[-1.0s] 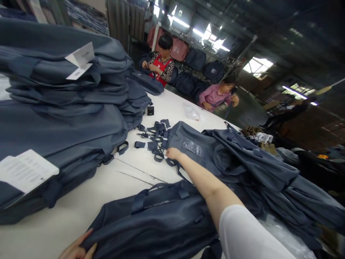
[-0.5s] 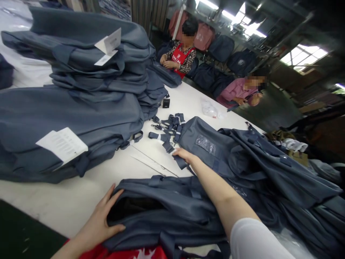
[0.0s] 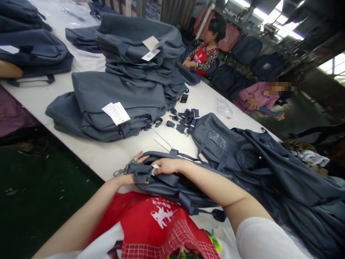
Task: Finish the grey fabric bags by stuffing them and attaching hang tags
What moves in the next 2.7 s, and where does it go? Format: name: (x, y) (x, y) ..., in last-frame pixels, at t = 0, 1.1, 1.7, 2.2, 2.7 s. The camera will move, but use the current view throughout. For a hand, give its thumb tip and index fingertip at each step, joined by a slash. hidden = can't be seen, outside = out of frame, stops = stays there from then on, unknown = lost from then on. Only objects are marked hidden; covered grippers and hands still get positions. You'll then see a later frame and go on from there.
grey fabric bag: (172, 180) (179, 187) (179, 188) (178, 184) (177, 184)
folded grey shoulder strap: (141, 172) (138, 181) hidden hidden hidden
left hand: (147, 182)/(148, 160) (132, 177)/(130, 189) (124, 171)/(127, 184) (130, 176)/(129, 181) (130, 179)/(131, 184)
right hand: (156, 174)/(152, 173) (146, 185)/(141, 173) (133, 189)/(137, 190) (132, 182)/(135, 183) (133, 178)/(134, 178)

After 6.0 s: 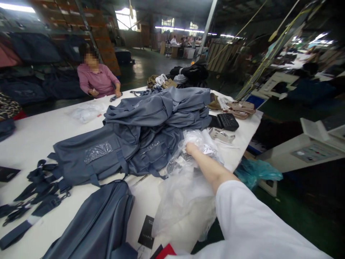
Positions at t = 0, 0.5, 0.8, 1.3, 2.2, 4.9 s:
grey fabric bag: (97, 227) (97, 227) (97, 227) (97, 227) (114, 245) (119, 239)
white tissue paper piece: (191, 140) outside outside outside outside hidden
right hand: (184, 150)/(186, 147) outside unknown

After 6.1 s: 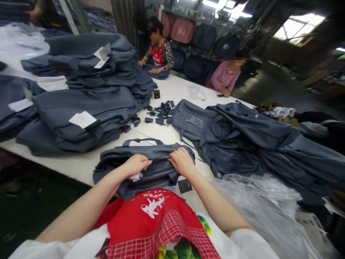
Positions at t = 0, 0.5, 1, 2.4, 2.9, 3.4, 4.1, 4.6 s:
grey fabric bag: (146, 167) (144, 158) (154, 148) (146, 155) (145, 149) (144, 143) stops
white tissue paper piece: (136, 176) (80, 178) hidden hidden hidden (124, 162) (171, 167) hidden
black and white hang tags on a string: (183, 186) (183, 186) (183, 186) (183, 186) (183, 186) (185, 186) (177, 160) (170, 163)
left hand: (148, 160)/(141, 168) (88, 171)/(87, 167) (129, 156)/(128, 153) unknown
right hand: (170, 159)/(171, 158) (169, 143)/(171, 143) (182, 133)/(184, 133) (186, 139)/(185, 141) (216, 199)/(215, 203) (172, 183)/(172, 181) (182, 164)/(181, 166) (185, 160)/(184, 155)

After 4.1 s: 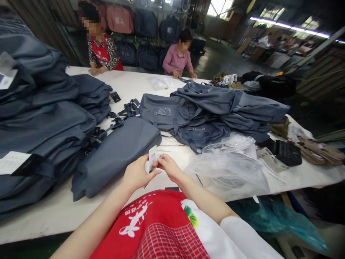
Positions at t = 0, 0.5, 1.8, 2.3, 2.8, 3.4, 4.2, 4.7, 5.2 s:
grey fabric bag: (119, 155) (119, 155) (119, 155) (119, 155) (119, 155) (119, 155) (130, 154) (127, 167) (144, 176)
white tissue paper piece: (148, 167) hidden hidden hidden hidden (99, 201) hidden hidden hidden
black and white hang tags on a string: (153, 157) (145, 165) (146, 171) (148, 168) (124, 185) (100, 228) outside outside (77, 237)
left hand: (158, 171)/(152, 158) (148, 175)/(149, 171) (136, 169)/(142, 173) (139, 168)/(138, 171) (126, 161)/(127, 158) (112, 195)/(117, 189) (32, 239)/(50, 243) (44, 226)/(59, 229) (116, 198)/(122, 203)
right hand: (157, 159)/(159, 161) (156, 156)/(155, 151) (151, 169)/(151, 170) (149, 165)/(152, 168) (139, 182)/(146, 180) (113, 171)/(123, 172) (95, 150)/(100, 145) (93, 161)/(100, 160) (142, 195)/(148, 200)

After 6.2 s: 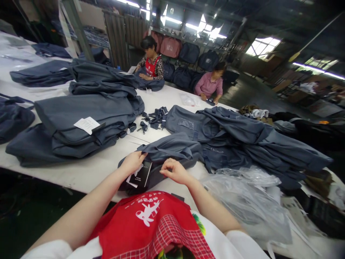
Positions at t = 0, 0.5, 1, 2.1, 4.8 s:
grey fabric bag: (162, 158) (162, 154) (158, 156) (99, 94) (99, 94)
white tissue paper piece: (137, 170) (135, 162) (143, 173) (145, 197) (158, 157)
black and white hang tags on a string: (139, 175) (148, 165) (157, 166) (161, 169) (105, 104)
left hand: (149, 154)/(149, 160) (145, 149)/(147, 155) (147, 154)/(150, 157) (153, 173)/(153, 159) (164, 153)/(166, 146)
right hand: (161, 169)/(163, 173) (143, 203)/(138, 175) (151, 193)/(148, 174) (174, 169)/(163, 162) (176, 169)/(176, 168)

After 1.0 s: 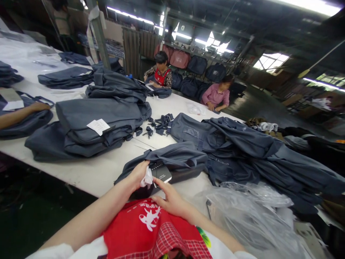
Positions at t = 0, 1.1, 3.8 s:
grey fabric bag: (162, 163) (111, 99) (111, 99)
white tissue paper piece: (147, 178) (148, 202) (162, 163)
black and white hang tags on a string: (161, 173) (165, 176) (118, 109)
left hand: (152, 159)/(154, 163) (158, 179)/(158, 164) (168, 159)/(170, 153)
right hand: (154, 200)/(152, 179) (178, 177)/(167, 169) (180, 178)/(180, 177)

